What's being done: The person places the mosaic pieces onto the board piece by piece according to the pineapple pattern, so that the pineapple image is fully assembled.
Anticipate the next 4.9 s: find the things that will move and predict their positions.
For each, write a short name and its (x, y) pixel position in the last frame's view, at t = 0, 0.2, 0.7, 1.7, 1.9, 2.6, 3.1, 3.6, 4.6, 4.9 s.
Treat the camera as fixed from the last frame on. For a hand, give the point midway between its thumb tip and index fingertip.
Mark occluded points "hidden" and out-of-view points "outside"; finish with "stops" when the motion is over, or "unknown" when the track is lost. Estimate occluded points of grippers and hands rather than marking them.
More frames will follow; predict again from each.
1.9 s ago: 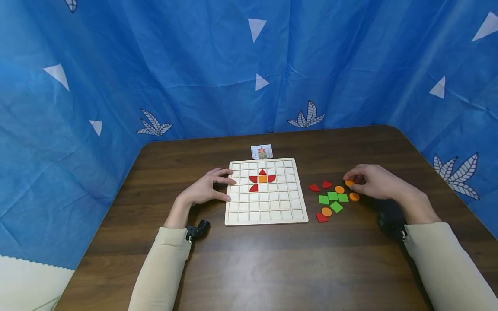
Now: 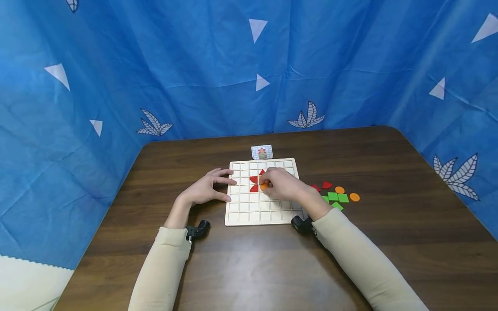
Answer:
red quarter-circle piece: (322, 218) (322, 218) (322, 218) (322, 220) (321, 220) (303, 203) (283, 188) (274, 186) stops
right hand: (263, 190) (263, 189) (269, 192) (319, 226) (318, 227) (298, 206) (278, 192) (270, 188) (273, 190) (284, 191)

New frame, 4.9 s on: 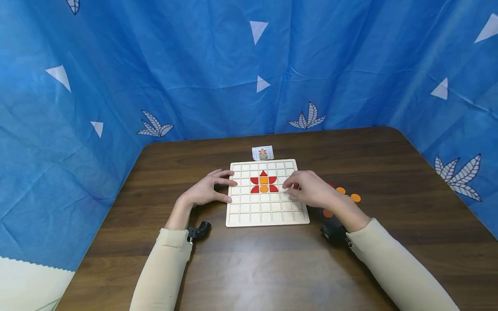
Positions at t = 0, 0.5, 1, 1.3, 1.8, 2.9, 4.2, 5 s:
orange circle piece: (356, 198) hidden hidden hidden (355, 198) (283, 189) (254, 198) (255, 198)
right hand: (285, 192) (314, 194) (339, 198) (349, 198) (353, 200) (280, 192) (252, 201) (295, 198)

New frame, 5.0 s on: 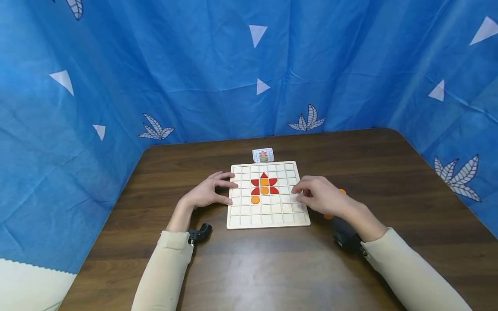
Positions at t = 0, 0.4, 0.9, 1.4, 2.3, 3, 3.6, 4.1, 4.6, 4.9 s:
green square piece: hidden hidden (344, 200) (345, 202) (345, 207) (318, 196) (272, 195) (265, 200) stops
right hand: (295, 199) (325, 197) (343, 202) (347, 206) (346, 211) (319, 201) (271, 199) (264, 202) (270, 202) (295, 195)

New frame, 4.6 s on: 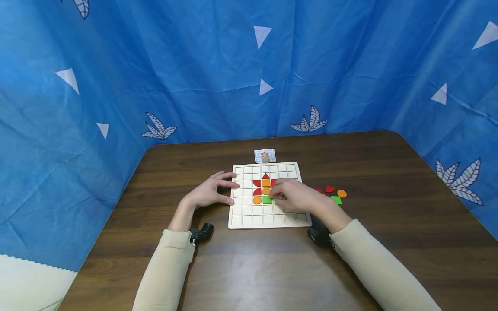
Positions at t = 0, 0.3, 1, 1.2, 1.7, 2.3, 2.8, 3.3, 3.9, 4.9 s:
orange circle piece: (342, 194) (341, 193) (341, 193) (341, 193) (340, 191) (307, 187) (280, 197) stops
right hand: (272, 202) (297, 196) (335, 193) (339, 196) (339, 193) (306, 191) (277, 199) (275, 201) (275, 203) (328, 211)

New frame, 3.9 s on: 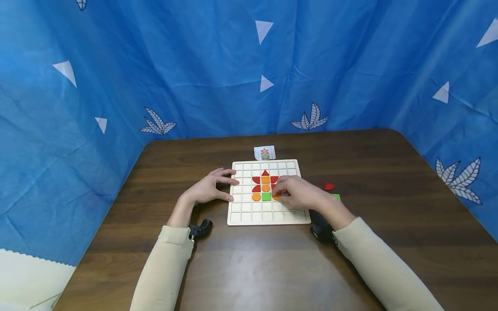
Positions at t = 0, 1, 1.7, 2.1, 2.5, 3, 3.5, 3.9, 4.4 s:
green square piece: (337, 210) (337, 210) (338, 213) (336, 209) (302, 200) (266, 201) (257, 206) stops
right hand: (275, 200) (327, 208) (337, 219) (335, 215) (301, 204) (264, 206) (256, 211) (254, 212) (272, 206)

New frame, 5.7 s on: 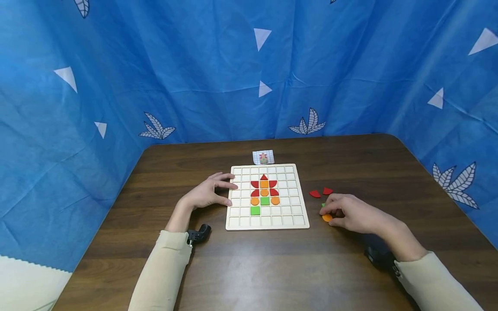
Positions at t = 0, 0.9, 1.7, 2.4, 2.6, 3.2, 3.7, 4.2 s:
orange circle piece: (327, 218) (304, 208) (266, 209) stops
right hand: (325, 224) (301, 215) (262, 213) (265, 216) (276, 214) (316, 207) (335, 207) (327, 203)

